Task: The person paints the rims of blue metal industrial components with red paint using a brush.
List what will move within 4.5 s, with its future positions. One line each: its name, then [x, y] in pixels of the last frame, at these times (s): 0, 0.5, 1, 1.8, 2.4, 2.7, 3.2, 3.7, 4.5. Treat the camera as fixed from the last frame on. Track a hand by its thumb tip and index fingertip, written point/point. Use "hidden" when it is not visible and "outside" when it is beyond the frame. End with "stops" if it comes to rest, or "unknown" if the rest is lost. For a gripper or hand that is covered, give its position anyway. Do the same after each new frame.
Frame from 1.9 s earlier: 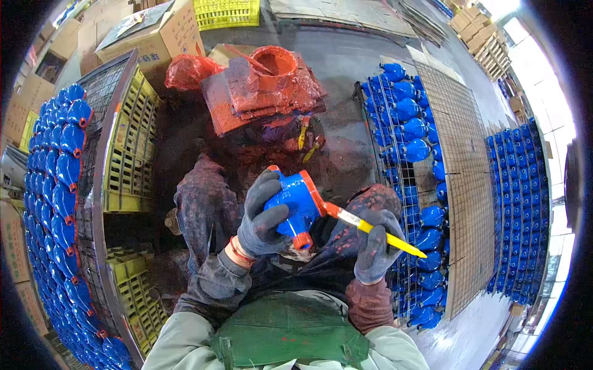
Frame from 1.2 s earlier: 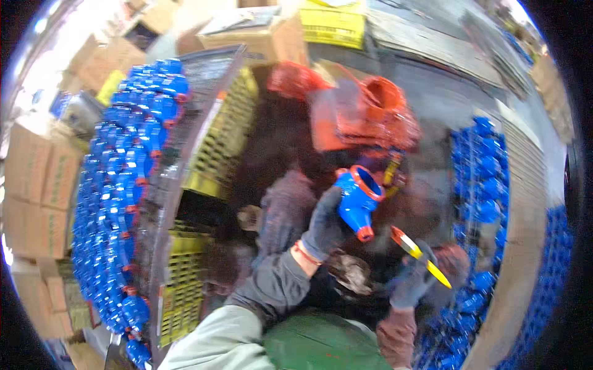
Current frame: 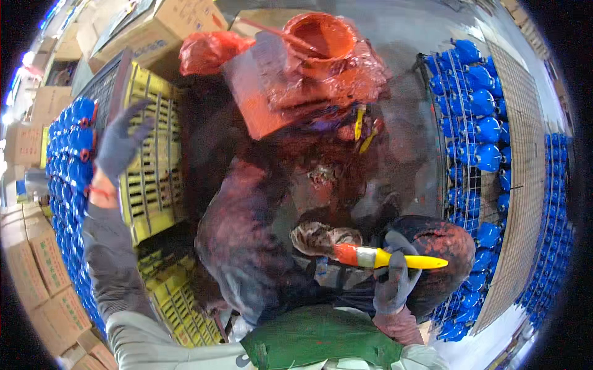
yellow-handled paintbrush: [385, 259] [405, 231] [407, 237] [400, 238] [409, 240] [323, 271] [314, 151] [295, 136] [292, 135]
paint-stained clear plastic jug: [216, 284] [216, 284] [218, 287] [216, 279] [216, 352] outside [263, 223] [257, 144] [255, 137]
left hand: [144, 127]/[143, 105] [206, 255]/[194, 236] [204, 291]/[196, 281] [206, 295]/[202, 293] [170, 361]/[169, 338] unknown
right hand: [393, 256]/[391, 242] [419, 231]/[408, 214] [416, 235]/[409, 219] [405, 236]/[402, 224] [408, 240]/[408, 219] [304, 307]/[288, 267] [312, 149]/[287, 130] [296, 124]/[276, 133] [296, 124]/[270, 135]

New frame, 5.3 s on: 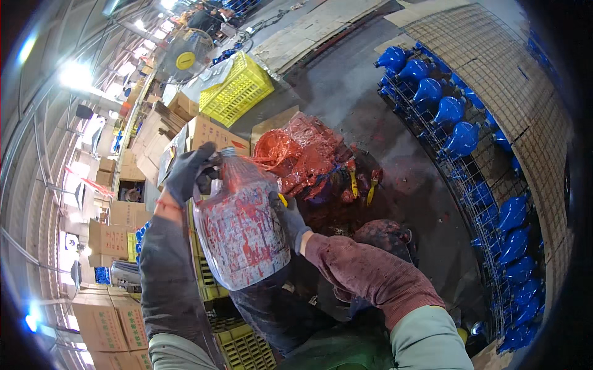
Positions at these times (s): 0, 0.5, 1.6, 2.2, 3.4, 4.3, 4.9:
yellow-handled paintbrush: [282, 199] [317, 178] [250, 133] [274, 123] [303, 136] stops
paint-stained clear plastic jug: [241, 224] [175, 310] [281, 330] [295, 328] hidden hidden hidden
left hand: [205, 146]/[214, 158] [94, 331]/[109, 309] [278, 357]/[277, 351] [288, 341]/[286, 342] [296, 318]/[265, 306] stops
right hand: [270, 196]/[274, 197] [307, 179]/[298, 174] [249, 151]/[243, 137] [273, 137]/[264, 127] [299, 147]/[292, 140] stops

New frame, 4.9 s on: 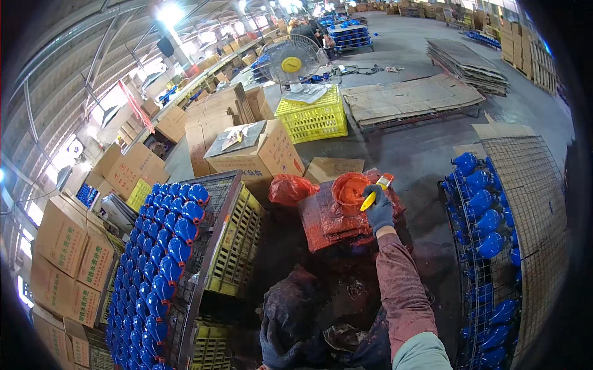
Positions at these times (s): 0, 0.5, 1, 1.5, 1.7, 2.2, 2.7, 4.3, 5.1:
yellow-handled paintbrush: [376, 191] [379, 189] [377, 192] [378, 192] [378, 192] [377, 193] [378, 191] [368, 156] [469, 303]
paint-coated stirring stick: hidden [360, 192] [359, 192] [358, 192] [359, 193] [359, 193] [359, 193] hidden [336, 171]
left hand: [299, 343]/[271, 320] [300, 345]/[270, 320] [300, 345]/[271, 320] [301, 345]/[270, 320] [301, 345]/[270, 320] [300, 345]/[270, 320] [300, 345]/[270, 320] [296, 348]/[268, 323] [328, 347]/[332, 330]
right hand: [369, 198]/[368, 191] [368, 197]/[368, 191] [368, 198]/[368, 192] [368, 199]/[368, 192] [368, 199]/[368, 192] [369, 198]/[368, 191] [370, 199]/[369, 191] [356, 165]/[365, 148] [449, 306]/[452, 297]

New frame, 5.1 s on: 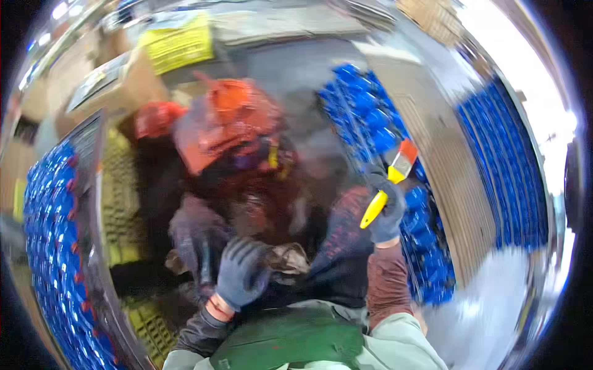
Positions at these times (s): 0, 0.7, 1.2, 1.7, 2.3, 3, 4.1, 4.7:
blue metal valve housing: [417, 198] [368, 187] [304, 173] [227, 134] [256, 243] hidden [260, 254] [260, 254]
yellow-handled paintbrush: [390, 182] [408, 186] [403, 189] [367, 148] [427, 223] [379, 240] [373, 186] [339, 234]
left hand: [264, 270]/[258, 248] [291, 255]/[289, 236] [265, 162]/[317, 141] [190, 128]/[215, 113] [257, 247]/[249, 233] [397, 246]/[387, 244] [377, 202]/[374, 199] [349, 255]/[348, 255]
right hand: [370, 189]/[371, 179] [404, 194]/[403, 186] [405, 204]/[394, 183] [404, 165]/[377, 157] [441, 230]/[433, 213] [369, 280]/[374, 251] [338, 313]/[333, 308] [377, 252]/[375, 242]

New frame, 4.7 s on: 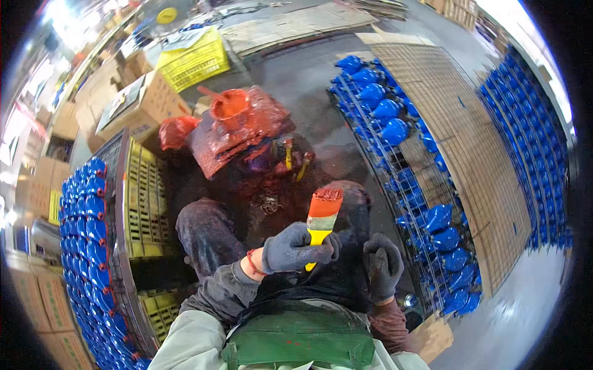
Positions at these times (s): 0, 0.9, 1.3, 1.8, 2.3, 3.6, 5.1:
blue metal valve housing: [271, 254] [271, 254] [277, 232] [148, 132] [117, 143] [184, 118] [175, 108]
yellow-handled paintbrush: [320, 231] [312, 107] [337, 93] [327, 108] [252, 95] [296, 118] [273, 113]
left hand: [328, 254]/[331, 255] [284, 229]/[275, 221] [286, 233]/[278, 230] [146, 142]/[196, 111] [127, 168]/[139, 141] [247, 169]/[203, 135] [215, 148]/[220, 133]
right hand: [377, 253]/[376, 242] [335, 104]/[321, 99] [365, 96]/[344, 92] [345, 105]/[333, 102] [248, 93]/[253, 92] [314, 102]/[305, 109] [279, 108]/[281, 103]

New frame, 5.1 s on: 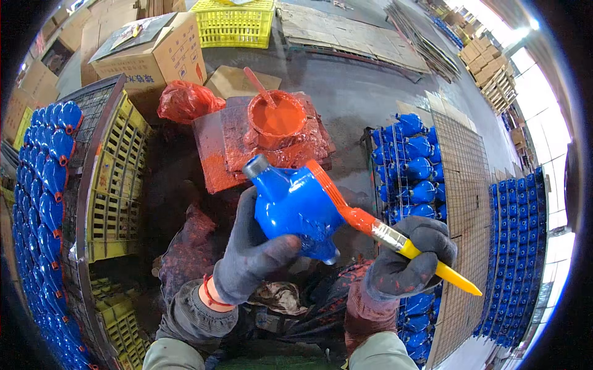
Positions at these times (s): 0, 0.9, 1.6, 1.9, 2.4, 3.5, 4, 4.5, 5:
blue metal valve housing: [296, 209] [287, 226] [311, 296] [310, 276] [239, 159] [278, 201] [302, 214] [309, 222] [311, 195]
yellow-handled paintbrush: [408, 248] [403, 219] [388, 209] [408, 233] [377, 168] [372, 163] [374, 200] [377, 182] [374, 167]
left hand: [295, 246]/[278, 183] [216, 205]/[293, 199] [270, 252]/[329, 266] [273, 245]/[320, 241] [166, 142]/[226, 118] [292, 230]/[256, 168] [304, 238]/[293, 181] [278, 187]/[319, 190] [249, 176]/[308, 172]
right hand: [429, 261]/[419, 234] [424, 221]/[403, 202] [414, 199]/[393, 178] [431, 238]/[406, 217] [385, 160]/[383, 152] [391, 164]/[375, 150] [370, 191]/[374, 189] [392, 183]/[374, 171] [387, 169]/[369, 157]

